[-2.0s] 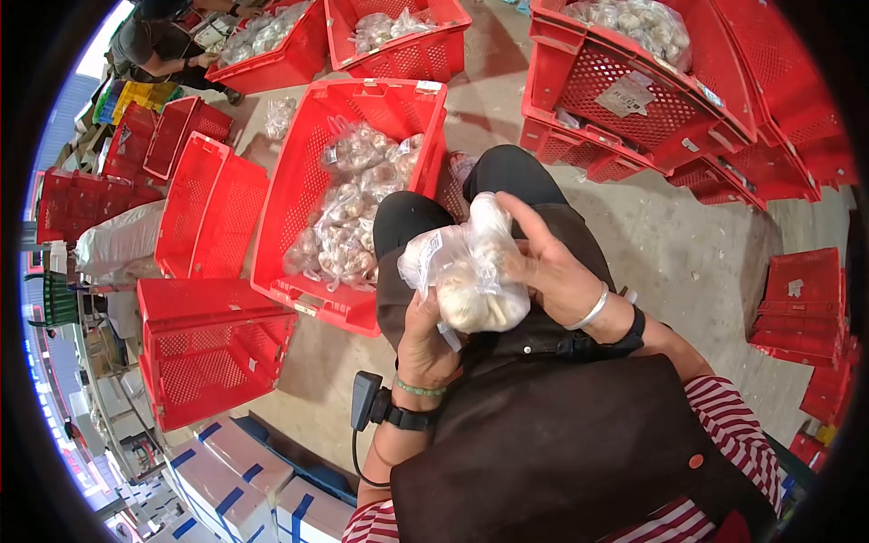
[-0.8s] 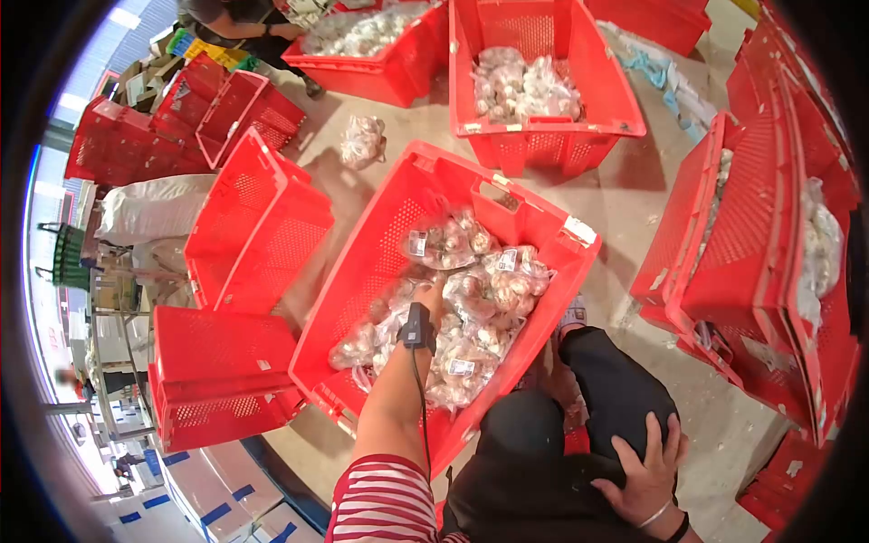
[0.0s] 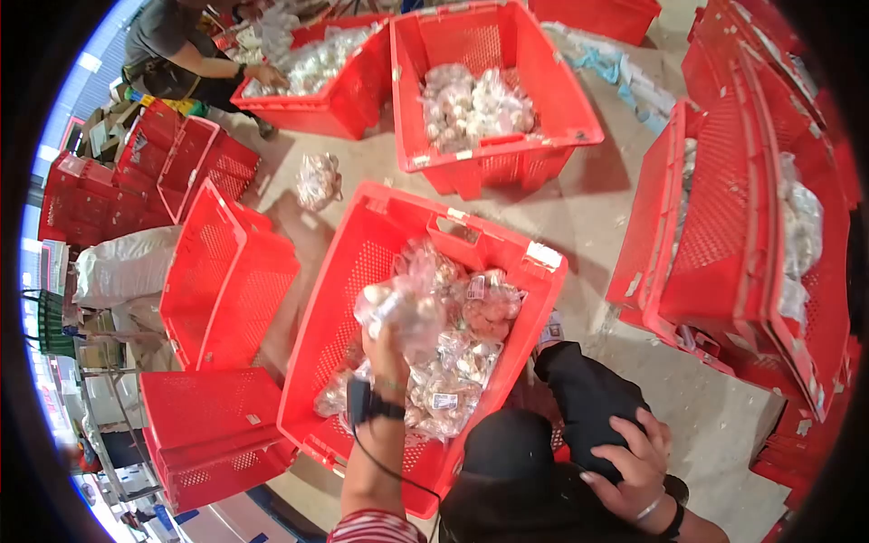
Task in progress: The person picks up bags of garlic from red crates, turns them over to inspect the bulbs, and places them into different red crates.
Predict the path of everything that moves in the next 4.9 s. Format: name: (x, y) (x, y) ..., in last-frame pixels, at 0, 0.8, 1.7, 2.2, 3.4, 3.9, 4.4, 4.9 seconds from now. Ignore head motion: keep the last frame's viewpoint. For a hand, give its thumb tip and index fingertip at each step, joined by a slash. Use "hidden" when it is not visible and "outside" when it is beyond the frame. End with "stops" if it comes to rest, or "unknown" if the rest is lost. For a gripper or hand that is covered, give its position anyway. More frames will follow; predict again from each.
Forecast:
clear bag of garlic: (401, 312) outside outside outside outside outside (838, 318) hidden
clear bag of garlic: hidden hidden hidden hidden hidden hidden (374, 391) (385, 341)
left hand: (390, 322)/(382, 305) outside outside outside outside outside (397, 404)/(381, 393) (376, 353)/(373, 347)
right hand: (590, 477)/(600, 459) outside outside outside outside outside/(619, 537) (756, 446)/(777, 396) (591, 485)/(608, 449)

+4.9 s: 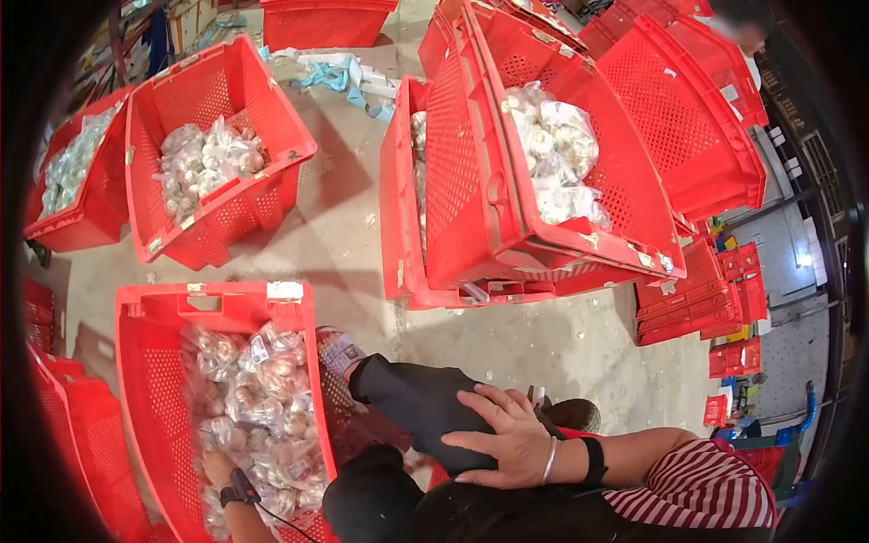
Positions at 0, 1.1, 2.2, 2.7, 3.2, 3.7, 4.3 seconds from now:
clear bag of garlic: (221, 441) (570, 535) outside outside outside outside outside
left hand: (221, 457)/(215, 453) outside outside outside outside outside outside
right hand: (466, 478)/(451, 440) outside/(549, 527) outside outside outside outside outside

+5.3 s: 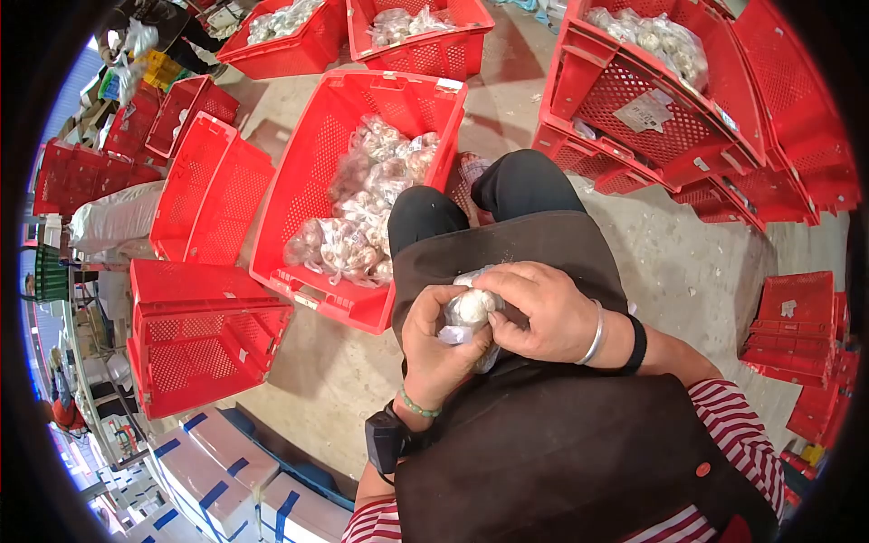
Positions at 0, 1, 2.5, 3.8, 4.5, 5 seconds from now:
clear bag of garlic: (474, 315) (473, 311) (478, 317) (483, 315) (485, 311) (493, 311)
left hand: (492, 324)/(469, 296) (481, 321)/(466, 300) (464, 327)/(465, 300) (472, 320)/(467, 286) (494, 312)/(473, 276) (505, 322)/(491, 290)
right hand: (496, 315)/(484, 282) (493, 316)/(483, 295) (487, 315)/(485, 303) (492, 311)/(480, 284) (504, 302)/(484, 274) (507, 311)/(492, 281)

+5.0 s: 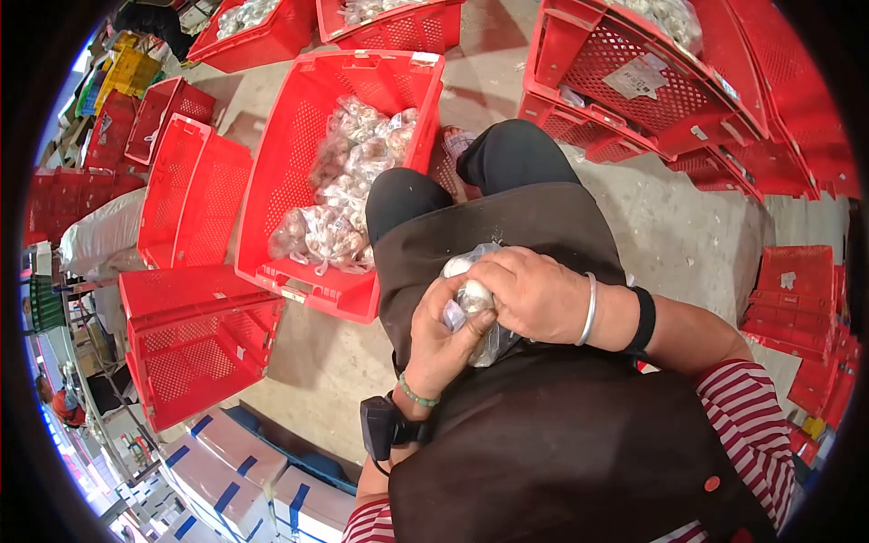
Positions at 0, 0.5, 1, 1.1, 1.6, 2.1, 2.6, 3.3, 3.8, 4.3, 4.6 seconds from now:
clear bag of garlic: (479, 303) (485, 295) (481, 298) (483, 293) (483, 291) (481, 294) (475, 293) (476, 301) (465, 291) outside outside
left hand: (493, 313)/(476, 278) (494, 330)/(491, 292) (484, 337)/(482, 297) (479, 338)/(479, 296) (478, 339)/(484, 303) (461, 320)/(458, 284) (456, 311)/(445, 268) (464, 295)/(463, 280) (461, 307)/(413, 253) (364, 211)/(352, 192) (337, 217)/(328, 217)
right hand: (494, 302)/(476, 272) (516, 314)/(493, 286) (524, 307)/(502, 291) (525, 316)/(504, 301) (502, 316)/(483, 295) (508, 285)/(502, 281) (505, 289)/(501, 286) (498, 274)/(497, 267) (494, 291)/(479, 247) (715, 35)/outside (598, 140)/(604, 88)

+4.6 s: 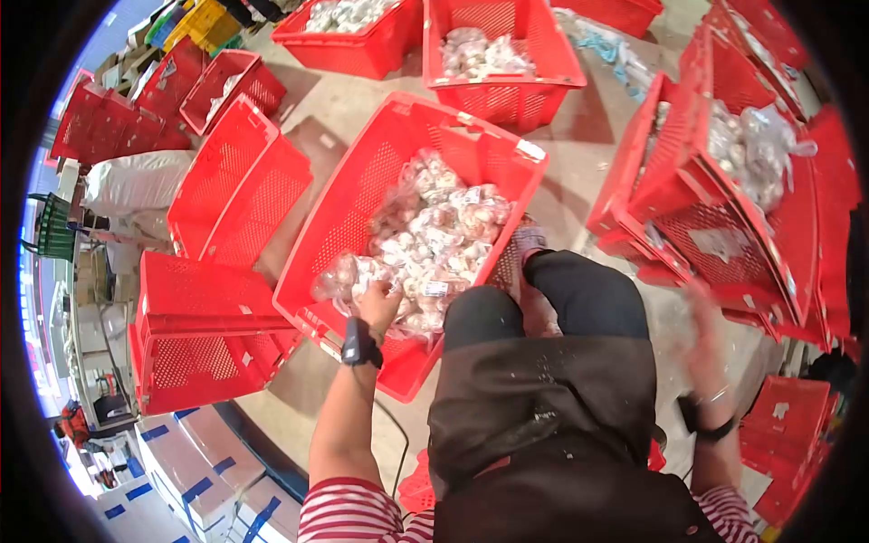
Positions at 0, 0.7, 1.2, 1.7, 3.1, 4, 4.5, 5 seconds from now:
clear bag of garlic: hidden (435, 222) (463, 316) (524, 471) (536, 477) (540, 425) (642, 356) (736, 93)
left hand: (400, 290)/(388, 284) (434, 228)/(435, 214) (435, 379)/(392, 331) (447, 499)/(477, 436) (514, 507)/(528, 452) (531, 458)/(534, 412) (522, 427)/(525, 393) (416, 271)/(402, 267)
right hand: (679, 331)/(702, 283) (578, 334)/(597, 282) (582, 303)/(565, 278) (558, 489)/(552, 429) (559, 495)/(556, 472) (606, 440)/(585, 384) (715, 358)/(710, 307) (632, 340)/(632, 288)

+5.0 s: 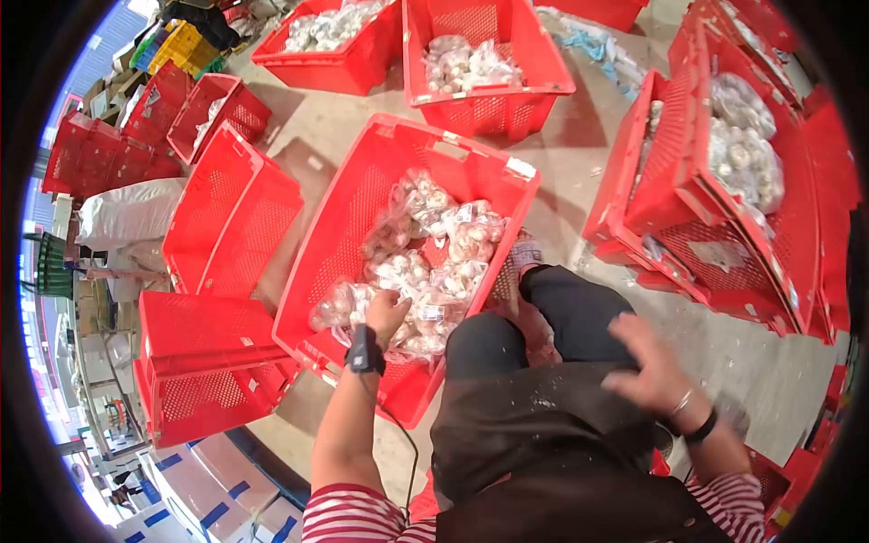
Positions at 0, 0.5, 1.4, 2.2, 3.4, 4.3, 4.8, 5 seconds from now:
clear bag of garlic: (471, 228) (471, 217) (529, 515) outside outside (562, 514) (560, 503) (612, 521)
left hand: (410, 301)/(397, 296) (480, 257)/(468, 233) (501, 532)/(513, 515) (510, 517)/(514, 470) (510, 523)/(499, 454) (510, 473)/(516, 441) (502, 469)/(525, 444) (489, 468)/(521, 448)
right hand: (628, 373)/(628, 320) (578, 371)/(581, 338) (546, 448)/(509, 411) (565, 520)/(550, 456) (583, 497)/(571, 450) (573, 476)/(566, 436) (575, 456)/(570, 436) (618, 459)/(614, 432)

